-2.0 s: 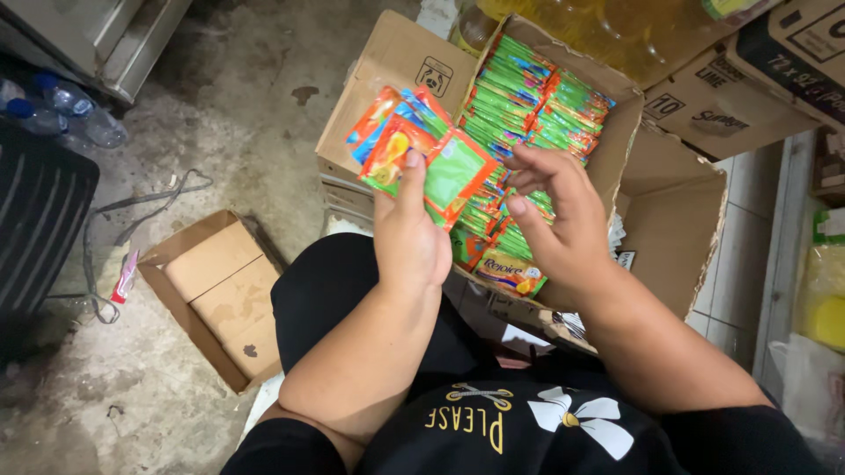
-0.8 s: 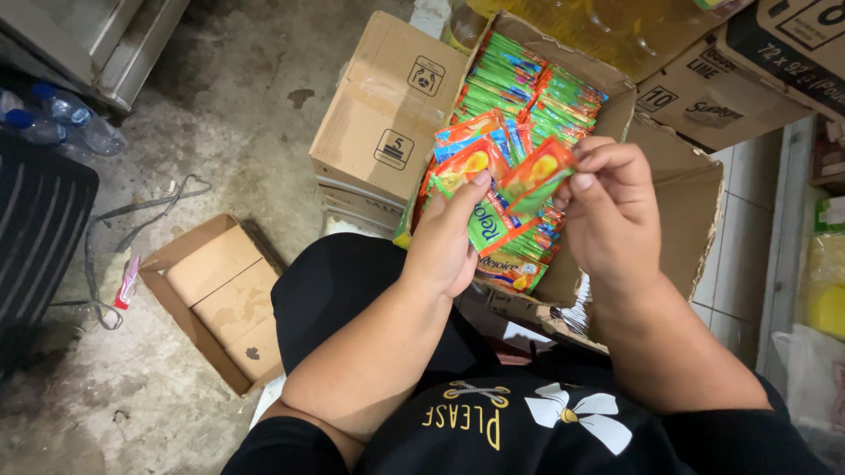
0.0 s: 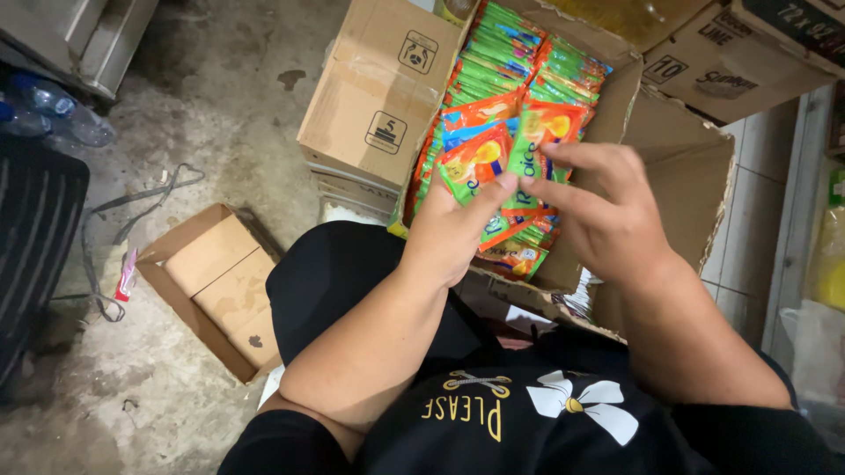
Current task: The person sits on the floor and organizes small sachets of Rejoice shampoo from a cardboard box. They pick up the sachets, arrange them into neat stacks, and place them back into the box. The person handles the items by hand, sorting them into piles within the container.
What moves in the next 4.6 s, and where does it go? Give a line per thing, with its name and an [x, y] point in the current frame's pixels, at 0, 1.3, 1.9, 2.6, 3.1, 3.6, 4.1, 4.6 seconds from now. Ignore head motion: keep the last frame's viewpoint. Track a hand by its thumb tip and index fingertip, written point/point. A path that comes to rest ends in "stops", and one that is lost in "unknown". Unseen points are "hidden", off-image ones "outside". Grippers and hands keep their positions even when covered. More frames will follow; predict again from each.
bunch of Rejoice shampoo sachets: [481, 165] [432, 135] [452, 140] [505, 157] [509, 156] [406, 120] [426, 132] [461, 126]
orange and green Rejoice sachet: [482, 182] [427, 156] [446, 159] [541, 211] [529, 246] [504, 238] [497, 248] hidden
blue and green Rejoice sachet: hidden hidden hidden [562, 210] [557, 196] [453, 135] [482, 161] [512, 156]
left hand: [507, 179]/[498, 134] [414, 134]/[427, 106] [428, 145]/[443, 123] [492, 156]/[498, 132] [495, 155]/[497, 133] [386, 124]/[394, 105] [405, 138]/[412, 121] [441, 130]/[439, 106]
right hand: [568, 194]/[531, 181] [488, 257]/[503, 176] [493, 250]/[505, 175] [553, 251]/[544, 228] [541, 242]/[535, 214] [514, 241]/[523, 220] [505, 244]/[502, 224] [517, 240]/[494, 228]

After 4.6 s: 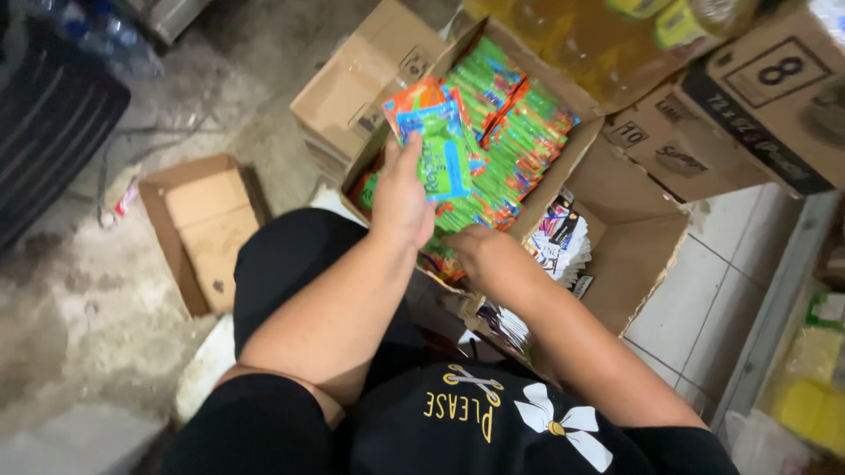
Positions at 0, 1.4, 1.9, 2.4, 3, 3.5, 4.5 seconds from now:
bunch of Rejoice shampoo sachets: [433, 139] [379, 121] [389, 125] [397, 127] [425, 147] [459, 188] [355, 125]
blue and green Rejoice sachet: [437, 150] [413, 226] [421, 220] [423, 234] [423, 234] [423, 234] hidden
orange Rejoice 3-in-1 sachet: hidden [378, 126] [388, 131] [396, 132] [427, 149] [474, 199] hidden
blue and green Rejoice sachet: hidden hidden hidden hidden hidden [454, 181] [362, 128]
left hand: [412, 135]/[419, 116] [359, 134]/[364, 107] [367, 140]/[376, 118] [376, 140]/[384, 119] [412, 156]/[414, 126] [459, 193]/[466, 160] [361, 137]/[383, 97]
right hand: [464, 258]/[446, 242] [443, 248]/[452, 236] [445, 248]/[458, 207] [450, 223]/[489, 165] [487, 182]/[500, 153] [489, 200]/[461, 165] [390, 211]/[378, 170]

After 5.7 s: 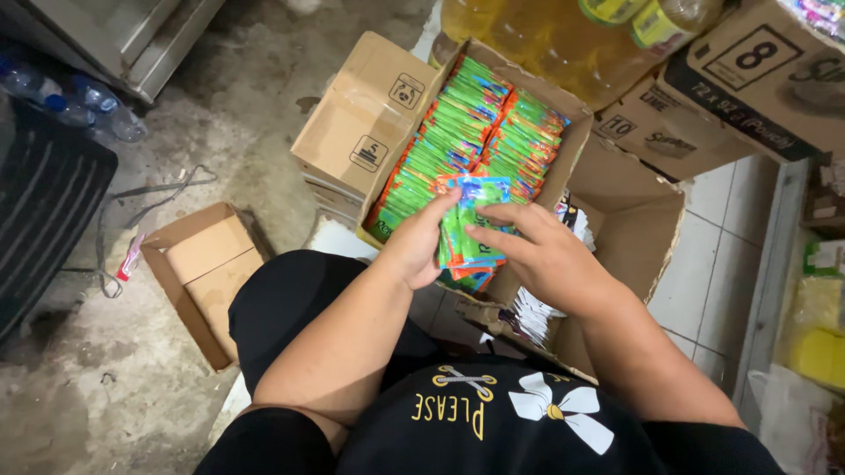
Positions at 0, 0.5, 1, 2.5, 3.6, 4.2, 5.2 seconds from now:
bunch of Rejoice shampoo sachets: [470, 227] [459, 201] [406, 177] [453, 213] [402, 180] [421, 179] [346, 164]
blue and green Rejoice sachet: [481, 219] [521, 216] [451, 261] [469, 268] hidden hidden hidden
orange Rejoice 3-in-1 sachet: hidden [459, 201] [409, 177] [456, 213] [453, 252] hidden hidden
orange Rejoice 3-in-1 sachet: hidden hidden hidden hidden [405, 182] [425, 181] [458, 210]
left hand: [453, 195]/[480, 199] [438, 177]/[467, 174] [372, 160]/[413, 142] [436, 179]/[465, 177] [369, 159]/[404, 143] [405, 164]/[414, 139] [322, 159]/[339, 121]
right hand: [508, 254]/[471, 234] [541, 219]/[530, 210] [457, 270]/[460, 238] [499, 223]/[480, 206] [449, 273]/[461, 205] [481, 222]/[489, 177] [470, 207]/[468, 188]

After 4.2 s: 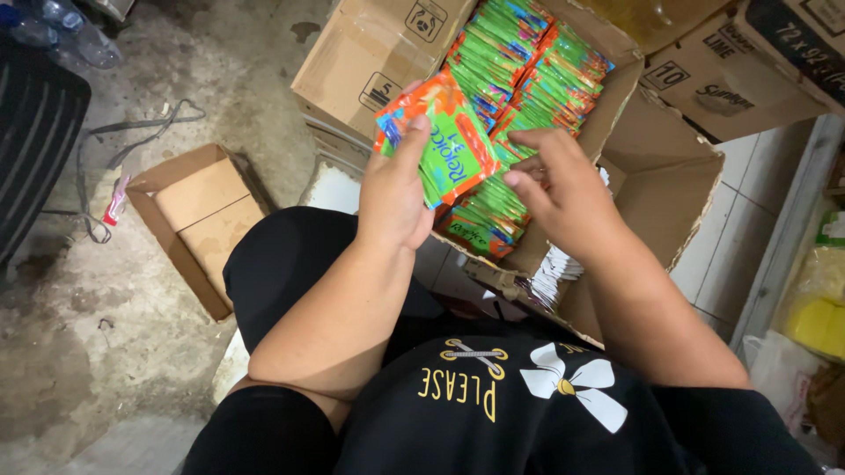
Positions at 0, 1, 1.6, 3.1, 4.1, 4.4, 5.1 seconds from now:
bunch of Rejoice shampoo sachets: [437, 139] [349, 118] [372, 127] [435, 133] [350, 110] [354, 114] [384, 125]
orange Rejoice 3-in-1 sachet: [442, 141] [476, 175] hidden hidden hidden hidden hidden
blue and green Rejoice sachet: hidden [351, 119] [372, 127] [493, 164] [420, 197] hidden hidden
orange Rejoice 3-in-1 sachet: hidden hidden hidden hidden [311, 117] [314, 121] [343, 126]
left hand: [420, 120]/[430, 89] [322, 112]/[341, 63] [337, 116]/[352, 67] [424, 130]/[437, 113] [332, 116]/[333, 90] [334, 119]/[338, 94] [339, 122]/[359, 92]
right hand: [503, 190]/[514, 137] [490, 172]/[489, 149] [409, 202]/[419, 136] [518, 150]/[508, 133] [423, 183]/[423, 172] [408, 210]/[414, 167] [424, 173]/[421, 131]

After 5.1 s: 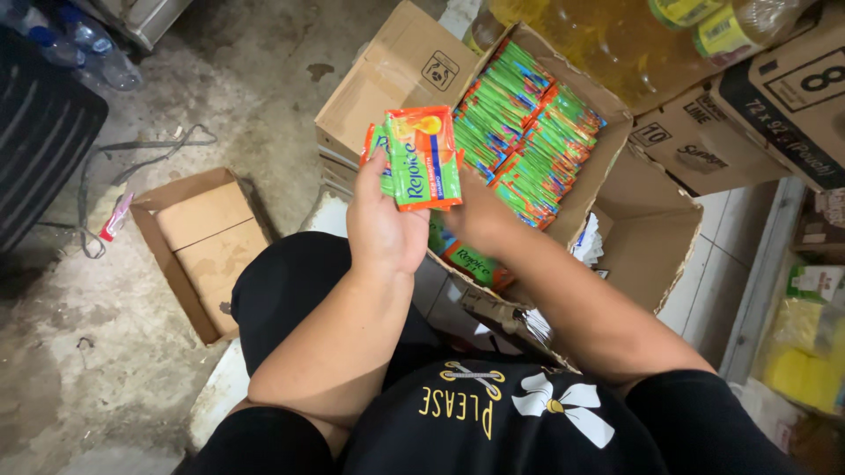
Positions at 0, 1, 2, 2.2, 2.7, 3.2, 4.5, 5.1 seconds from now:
bunch of Rejoice shampoo sachets: [416, 158] [380, 158] [389, 161] [390, 160] [390, 162] [456, 184] hidden hidden
orange Rejoice 3-in-1 sachet: [379, 156] [430, 208] hidden hidden hidden hidden hidden hidden
left hand: [377, 152]/[395, 128] [347, 148]/[365, 106] [353, 147]/[375, 108] [351, 146]/[375, 108] [349, 148]/[375, 109] [433, 158]/[468, 135] [391, 148]/[392, 110] [373, 146]/[361, 107]
right hand: [442, 205]/[441, 166] [441, 213]/[430, 194] [423, 222]/[437, 162] [420, 232]/[429, 174] [444, 178]/[477, 124] [482, 186]/[483, 154] [466, 250]/[490, 180] [458, 260]/[477, 185]

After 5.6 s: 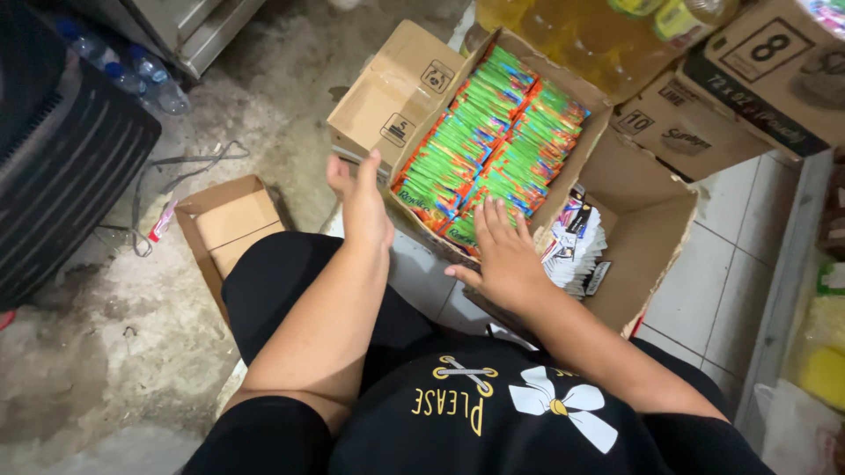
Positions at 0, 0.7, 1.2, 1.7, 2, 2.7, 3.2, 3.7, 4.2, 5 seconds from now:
cardboard box filled with sachets: [495, 152] [492, 148] [467, 155] [455, 154] [435, 147] [495, 140] stops
empty shallow cardboard box: [231, 231] [231, 231] [231, 231] [231, 231] [231, 231] [230, 239] [214, 219] [156, 115] [520, 235] [622, 259]
left hand: [372, 154]/[332, 154] [444, 230]/[417, 208] [397, 227]/[388, 189] [427, 220]/[435, 214] [186, 204]/[132, 186] [259, 276]/[262, 285] [185, 247]/[198, 263] [36, 251]/[79, 255] [350, 306]/[363, 317] [570, 381]/[585, 363]
right hand: [447, 273]/[483, 204] [454, 274]/[500, 196] [488, 297]/[529, 223] [437, 271]/[456, 192] [434, 264]/[449, 188] [441, 286]/[449, 216] [461, 296]/[467, 232] [483, 318]/[495, 257] [541, 388]/[596, 353] [661, 381]/[667, 380]

